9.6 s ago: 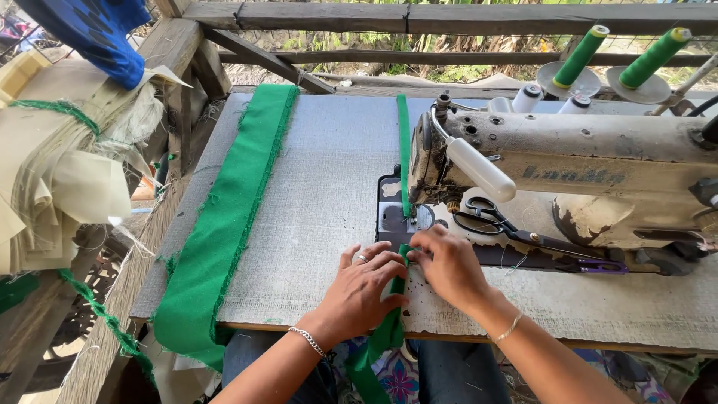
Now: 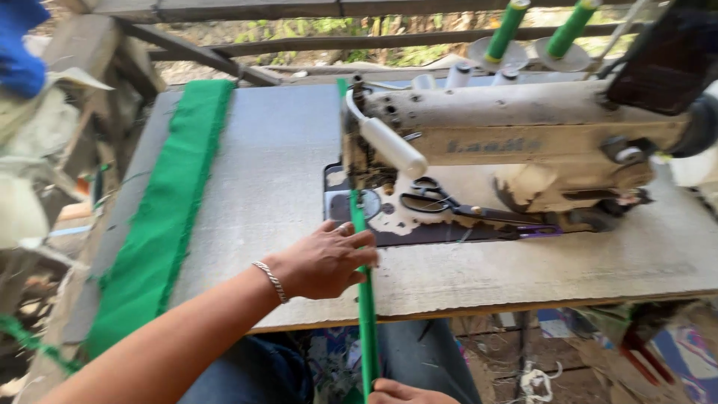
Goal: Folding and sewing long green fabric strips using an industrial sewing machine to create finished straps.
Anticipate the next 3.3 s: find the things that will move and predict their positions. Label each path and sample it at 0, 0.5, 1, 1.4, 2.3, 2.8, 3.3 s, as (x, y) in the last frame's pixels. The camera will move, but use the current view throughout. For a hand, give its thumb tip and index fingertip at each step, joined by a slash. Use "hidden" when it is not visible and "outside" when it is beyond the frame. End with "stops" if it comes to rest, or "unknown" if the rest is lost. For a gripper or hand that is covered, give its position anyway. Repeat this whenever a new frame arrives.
narrow folded green fabric strip: (366, 303) (359, 289) (362, 305) (360, 289) (361, 302) (363, 314) (355, 290)
left hand: (361, 282)/(373, 261) (371, 371)/(374, 332) (373, 278)/(369, 247) (376, 355)/(370, 314) (367, 367)/(364, 370) (370, 307)/(369, 271) (365, 287)/(365, 262)

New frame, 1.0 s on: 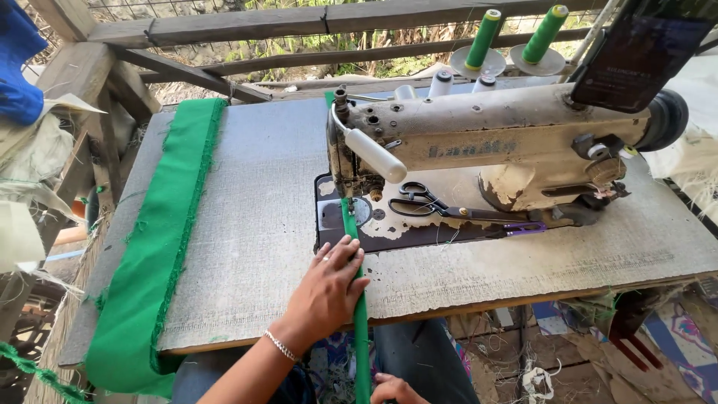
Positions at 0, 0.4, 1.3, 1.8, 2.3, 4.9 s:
narrow folded green fabric strip: (360, 309) (357, 292) (359, 306) (362, 317) (352, 294) (362, 257)
left hand: (369, 281)/(363, 251) (376, 356)/(368, 317) (368, 369)/(366, 373) (368, 309)/(365, 274) (361, 290)/(361, 266) (351, 195)/(349, 193)
right hand: (380, 403)/(370, 400) (379, 402)/outside outside/(366, 403) (396, 403)/outside unknown

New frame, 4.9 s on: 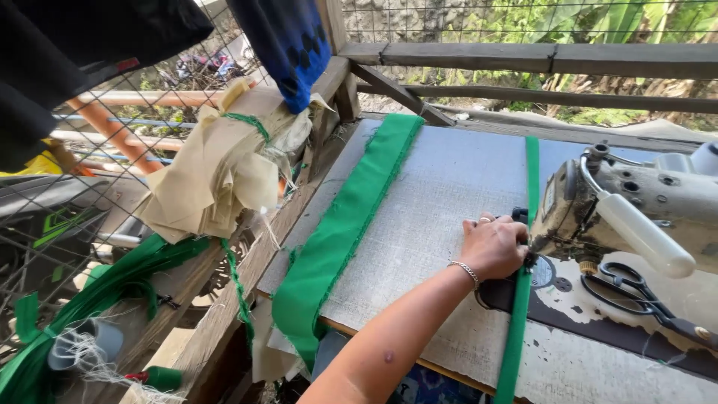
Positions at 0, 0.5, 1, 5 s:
narrow folded green fabric strip: (517, 320) (511, 339) (526, 309) (515, 367)
left hand: (528, 249)/(526, 246) (523, 241)/(522, 241) (545, 197)/(539, 198) outside

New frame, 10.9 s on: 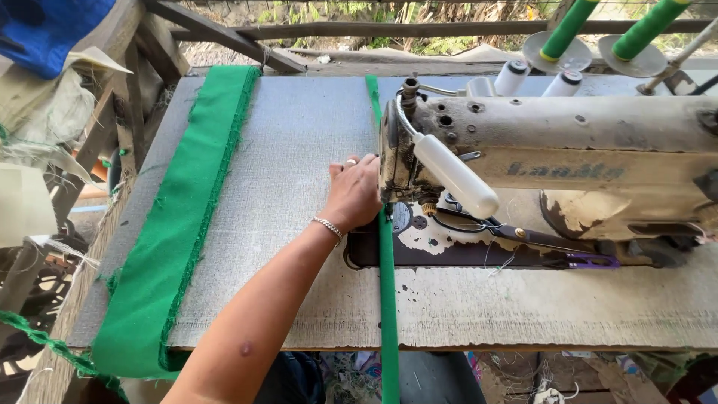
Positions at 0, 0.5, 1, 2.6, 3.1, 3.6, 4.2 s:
narrow folded green fabric strip: (387, 281) (385, 255) (383, 200) hidden hidden (392, 313) (392, 311)
left hand: (368, 190)/(376, 186) (377, 135)/(376, 130) (384, 83)/(387, 78) unknown

